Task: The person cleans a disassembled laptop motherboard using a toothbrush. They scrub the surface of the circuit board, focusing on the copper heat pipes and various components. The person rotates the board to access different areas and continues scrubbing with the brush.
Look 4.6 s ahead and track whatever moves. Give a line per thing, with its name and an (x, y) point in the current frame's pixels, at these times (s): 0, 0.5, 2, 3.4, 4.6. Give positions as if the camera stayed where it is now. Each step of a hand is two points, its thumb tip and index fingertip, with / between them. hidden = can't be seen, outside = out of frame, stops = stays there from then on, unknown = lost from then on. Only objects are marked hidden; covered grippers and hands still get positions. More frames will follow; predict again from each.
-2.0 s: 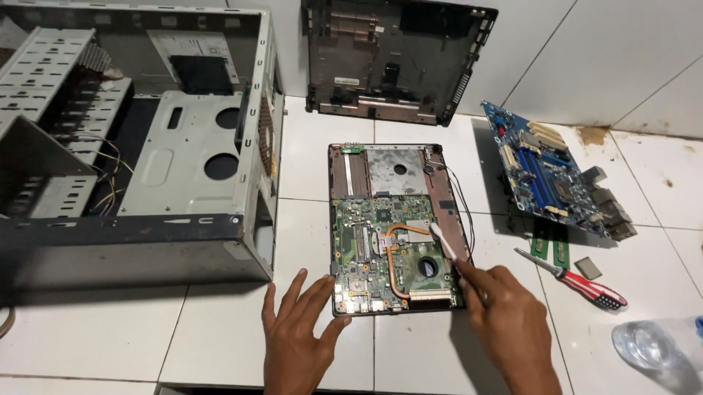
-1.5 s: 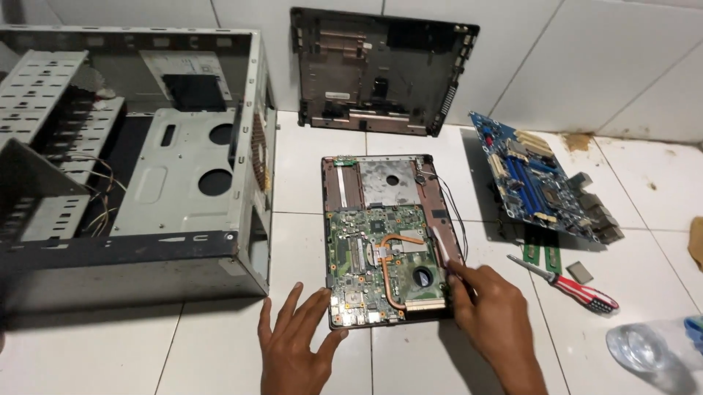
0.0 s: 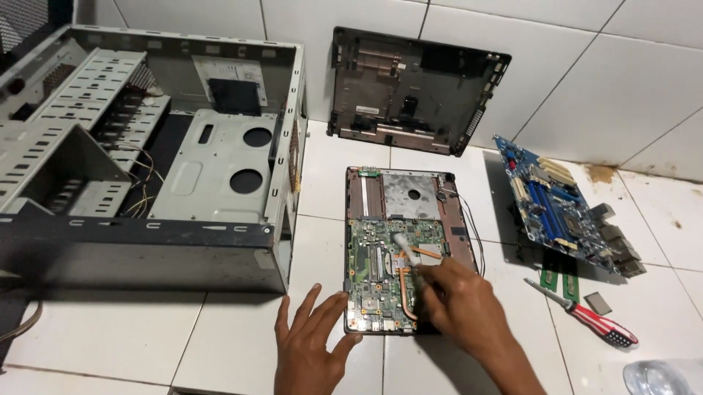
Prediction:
white and purple toothbrush: (414, 260) (370, 261) (379, 281) (380, 325) (320, 294)
left hand: (360, 333)/(347, 299) (359, 332)/(347, 298) (359, 329)/(346, 297) (360, 332)/(346, 297) (318, 320)/(331, 333)
right hand: (423, 286)/(418, 271) (378, 293)/(373, 267) (383, 338)/(383, 299) (397, 387)/(389, 342) (414, 374)/(403, 357)

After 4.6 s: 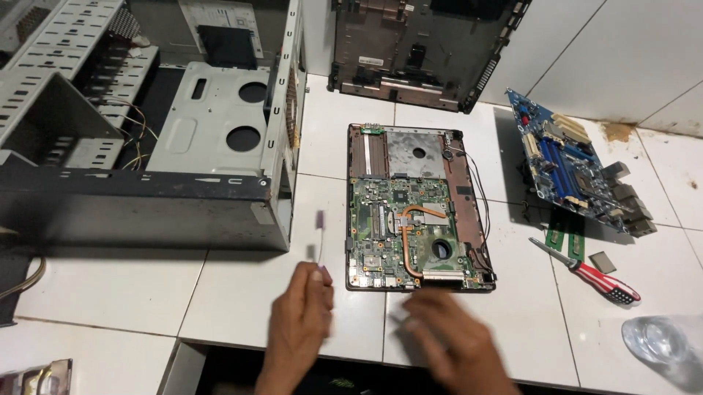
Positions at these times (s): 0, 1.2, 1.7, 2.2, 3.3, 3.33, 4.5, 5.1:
white and purple toothbrush: (320, 250) (352, 240) (348, 252) (349, 273) (360, 303) (357, 303) (391, 288) (355, 286)
left hand: (317, 275)/(331, 288) (341, 249)/(329, 259) (343, 267)/(328, 280) (339, 287)/(333, 291) (347, 306)/(346, 306) (341, 307)/(339, 305) (380, 294)/(376, 286) (347, 289)/(345, 284)
right hand: (413, 326)/(402, 311) (467, 173)/(463, 150) (466, 174)/(462, 153) (462, 176)/(461, 154) (460, 178)/(460, 156) (461, 178)/(460, 156) (460, 181)/(460, 157) (451, 191)/(451, 169)

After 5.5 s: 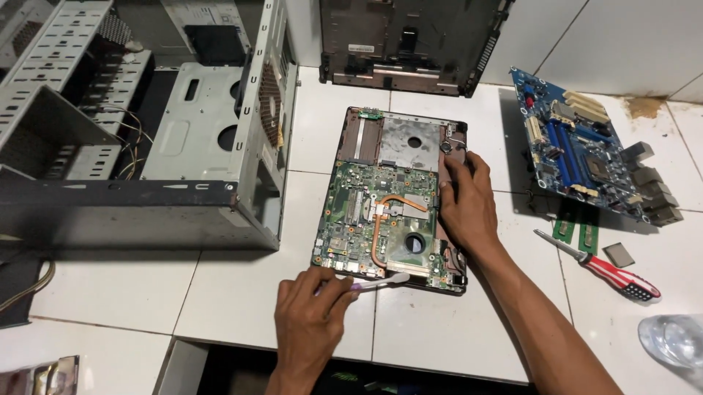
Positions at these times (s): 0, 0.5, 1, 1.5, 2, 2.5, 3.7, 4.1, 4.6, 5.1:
white and purple toothbrush: (365, 285) (357, 285) (384, 286) (397, 288) (341, 270) (358, 283) (333, 252) (337, 256) (322, 264) (358, 320)
open laptop base with green motherboard: (397, 196) (399, 198) (399, 198) (399, 197) (399, 197) (393, 196) (396, 196) (393, 194) (393, 195) (419, 221)
left hand: (355, 290)/(351, 285) (347, 290)/(343, 283) (373, 290)/(368, 281) (387, 289)/(381, 285) (330, 281)/(324, 268) (349, 288)/(343, 281) (323, 262)/(318, 251) (330, 272)/(326, 264) (316, 276)/(311, 277) (371, 315)/(365, 323)

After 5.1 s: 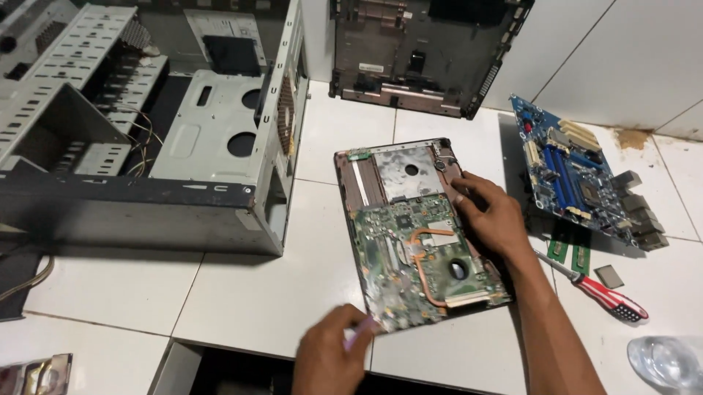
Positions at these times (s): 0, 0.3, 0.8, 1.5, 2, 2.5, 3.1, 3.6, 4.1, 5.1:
white and purple toothbrush: (360, 328) (347, 251) (343, 256) (329, 276) (333, 298) (345, 294) (333, 305) (340, 330) (340, 338) (356, 307)
left hand: (374, 324)/(367, 331) (342, 262)/(334, 267) (339, 264)/(333, 269) (325, 288)/(318, 290) (332, 302)/(332, 300) (347, 301)/(343, 296) (326, 313)/(322, 310) (332, 336)/(329, 336) (339, 338)/(334, 334) (344, 313)/(342, 313)

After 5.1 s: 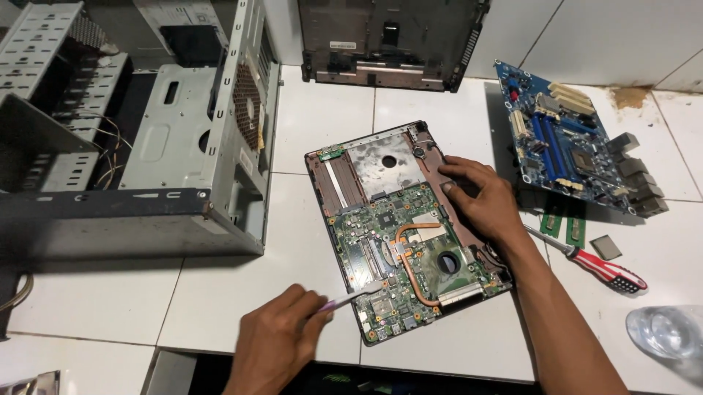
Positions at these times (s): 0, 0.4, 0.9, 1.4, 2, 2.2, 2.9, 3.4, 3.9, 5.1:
white and purple toothbrush: (339, 303) (332, 301) (371, 319) (359, 284) (343, 273) (364, 250) (326, 236) (325, 253) (415, 245) (376, 236)
left hand: (328, 310)/(325, 310) (318, 311)/(317, 308) (360, 326)/(348, 331) (350, 292)/(340, 297) (343, 278)/(334, 283) (353, 265)/(345, 264) (317, 244)/(312, 248) (322, 272)/(326, 272) (340, 272)/(336, 249) (345, 271)/(321, 226)
right hand: (446, 188)/(441, 169) (446, 186)/(442, 169) (444, 188)/(440, 169) (446, 187)/(441, 169) (445, 187)/(441, 168) (446, 187)/(441, 170) (446, 187)/(441, 168) (456, 185)/(451, 160) (424, 262)/(411, 247) (413, 262)/(385, 233)

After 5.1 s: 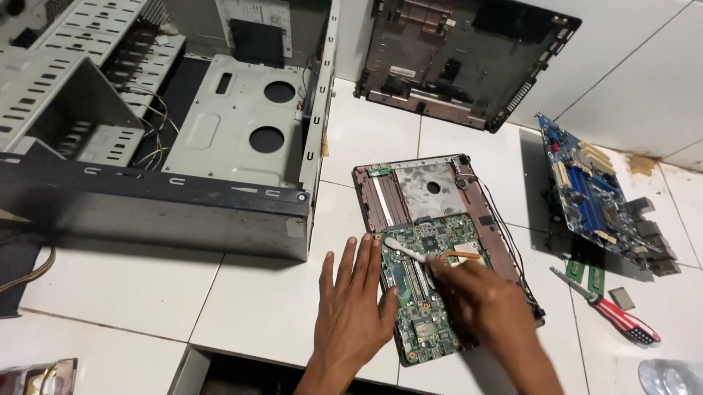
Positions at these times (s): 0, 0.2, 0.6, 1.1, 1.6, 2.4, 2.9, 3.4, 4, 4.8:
white and purple toothbrush: (422, 258) (418, 241) (439, 229) (476, 229) (497, 239) (505, 270) (502, 265) (500, 265) (498, 254) (419, 280)
right hand: (455, 288)/(433, 256) (447, 256)/(431, 235) (461, 238)/(449, 224) (500, 243)/(489, 227) (528, 269)/(515, 241) (521, 299)/(516, 275) (517, 297)/(512, 272) (511, 299)/(509, 272) (505, 284)/(502, 261) (424, 328)/(424, 291)

